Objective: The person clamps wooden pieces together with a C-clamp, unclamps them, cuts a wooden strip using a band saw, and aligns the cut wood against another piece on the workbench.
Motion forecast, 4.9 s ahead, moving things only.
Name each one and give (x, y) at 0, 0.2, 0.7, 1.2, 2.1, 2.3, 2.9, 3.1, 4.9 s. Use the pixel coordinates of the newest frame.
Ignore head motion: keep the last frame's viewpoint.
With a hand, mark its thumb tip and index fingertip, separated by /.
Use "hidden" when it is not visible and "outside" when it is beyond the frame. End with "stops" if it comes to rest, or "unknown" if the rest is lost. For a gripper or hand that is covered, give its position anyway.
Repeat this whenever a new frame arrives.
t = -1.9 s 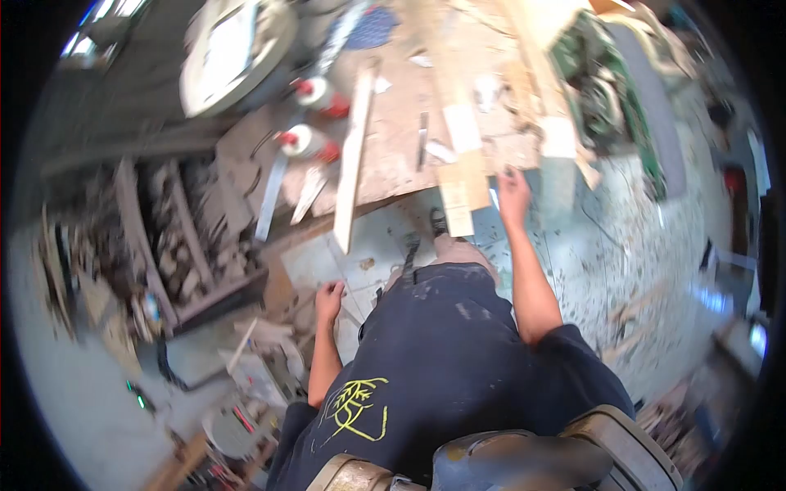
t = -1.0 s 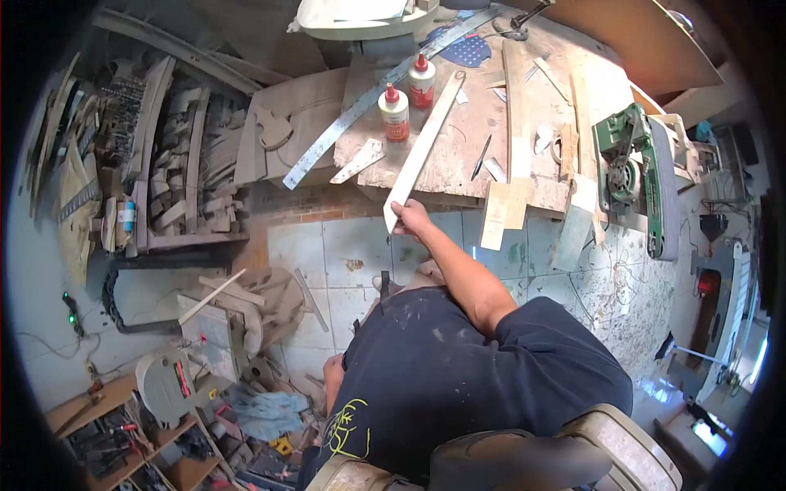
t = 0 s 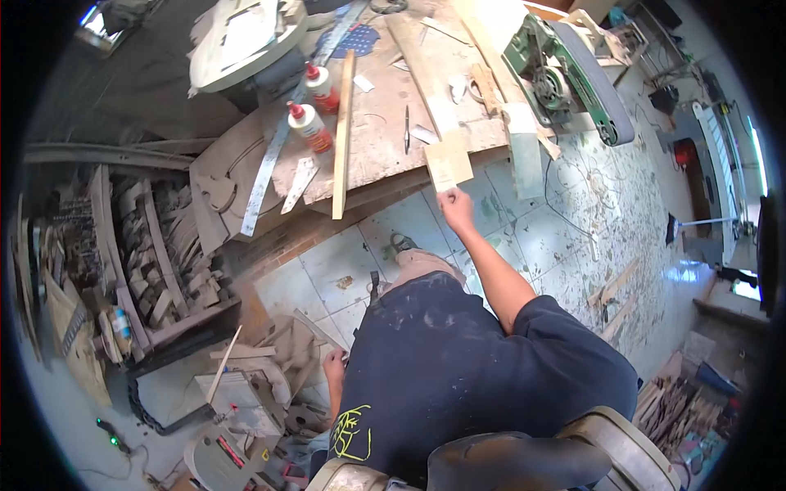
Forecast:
left hand: (338, 346)/(340, 346) (343, 348)/(344, 350) (340, 316)/(340, 320) (334, 306)/(335, 311) (359, 355)/(361, 357) (369, 369)/(373, 369) (367, 394)/(372, 391) (357, 404)/(362, 402) (407, 367)/(413, 363)
right hand: (436, 195)/(443, 196) (455, 182)/(471, 182) (443, 192)/(452, 197) (442, 192)/(445, 197) (387, 216)/(394, 225) (373, 239)/(380, 244) (284, 312)/(294, 308) (252, 323)/(261, 320) (222, 360)/(231, 359)

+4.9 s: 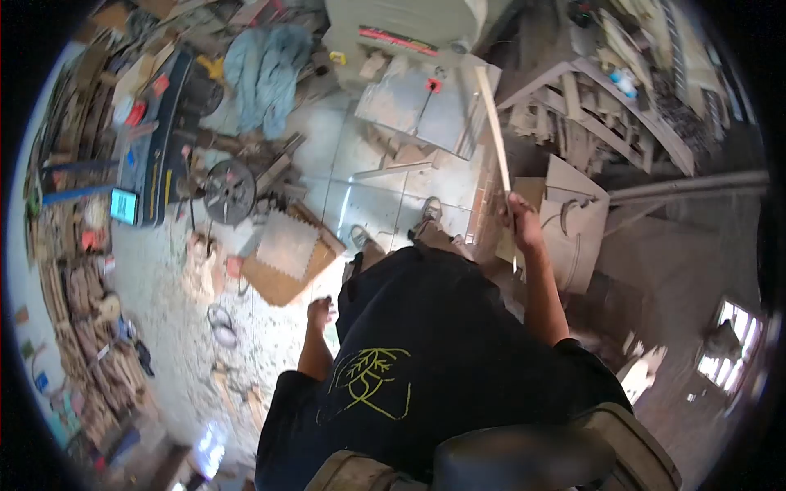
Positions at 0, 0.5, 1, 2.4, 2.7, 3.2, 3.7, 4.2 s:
long thin wooden strip: (501, 153) (460, 188) (420, 210) (445, 205) (435, 206) (433, 204) (444, 198) (478, 144)
left hand: (332, 295)/(330, 297) (312, 187)/(319, 183) (361, 142)/(363, 107) (354, 146)/(353, 135) (342, 151)/(344, 145) (327, 161)/(336, 153) (344, 158)/(352, 152) (385, 124)/(383, 111)
right hand: (512, 194)/(500, 196) (476, 252)/(463, 252) (454, 267)/(440, 271) (466, 235)/(471, 219) (446, 229)/(453, 210) (431, 216)/(434, 202) (443, 208)/(446, 196) (474, 148)/(477, 140)

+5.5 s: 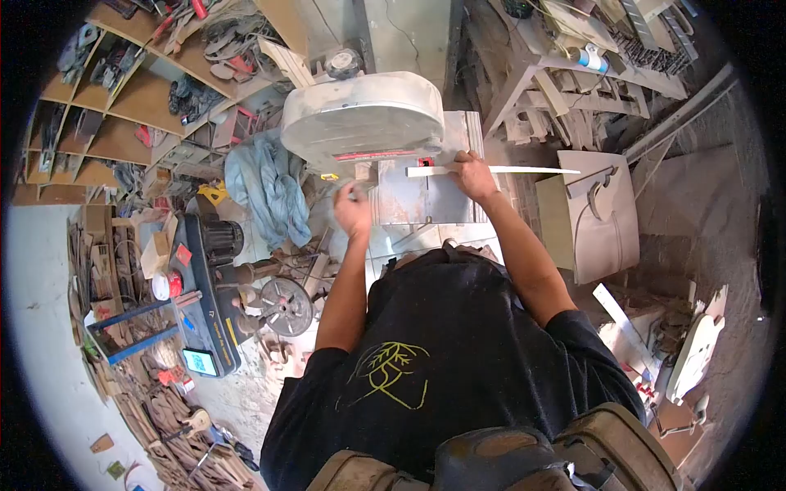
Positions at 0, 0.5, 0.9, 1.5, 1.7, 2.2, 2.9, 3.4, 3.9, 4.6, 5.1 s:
long thin wooden strip: (494, 169) (492, 169) (494, 169) (500, 169) (499, 168) (499, 166) (501, 165) (501, 164) (507, 162) (501, 198) (504, 206)
small wood piece: hidden hidden hidden hidden hidden hidden hidden hidden hidden (391, 204) (449, 245)
left hand: (360, 190)/(352, 181) (341, 192)/(328, 178) (341, 188)/(331, 178) (347, 188)/(339, 180) (388, 183)/(382, 172) (414, 174)/(407, 161) (412, 172)/(407, 160) (412, 171)/(405, 164) (410, 166)/(403, 152) (403, 206)/(395, 198) (346, 198)/(346, 194)
right hand: (453, 176)/(448, 169) (453, 175)/(449, 166) (453, 174)/(450, 167) (466, 174)/(465, 173) (466, 174)/(464, 173) (463, 165)/(463, 167) (463, 159)/(464, 165) (464, 161)/(465, 163) (461, 156)/(462, 153) (459, 171)/(459, 170) (450, 234)/(443, 243)

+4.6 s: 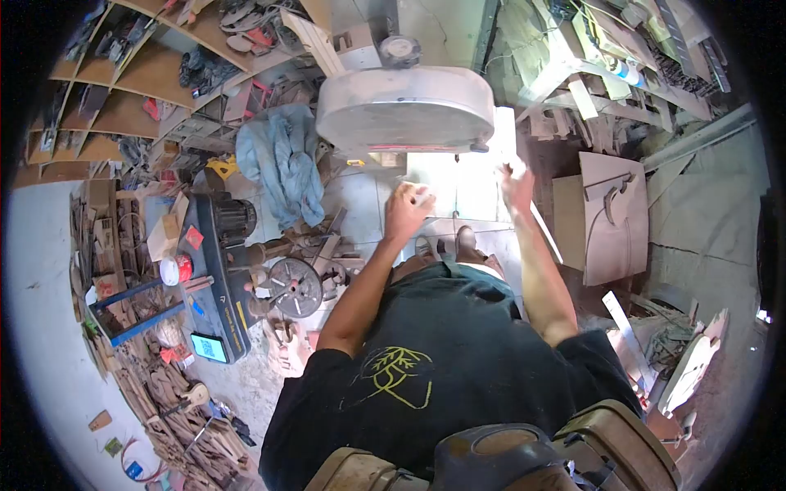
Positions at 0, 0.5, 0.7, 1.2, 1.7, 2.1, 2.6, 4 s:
small wood piece: (420, 196) (477, 244) (486, 274) (510, 339) (526, 417) (533, 431) (542, 410) (543, 426)
left hand: (433, 200)/(425, 191) (372, 186)/(371, 181) (378, 172)/(375, 165) (372, 159)/(368, 154) (507, 370)/(516, 359) (540, 432)/(537, 429) (542, 415)/(539, 410) (544, 429)/(542, 423)
right hand: (492, 169)/(492, 167) (479, 233)/(470, 242) (497, 265)/(487, 268) (521, 332)/(513, 330) (535, 418)/(530, 415) (530, 437)/(529, 431) (521, 443)/(516, 436) (541, 438)/(536, 431)

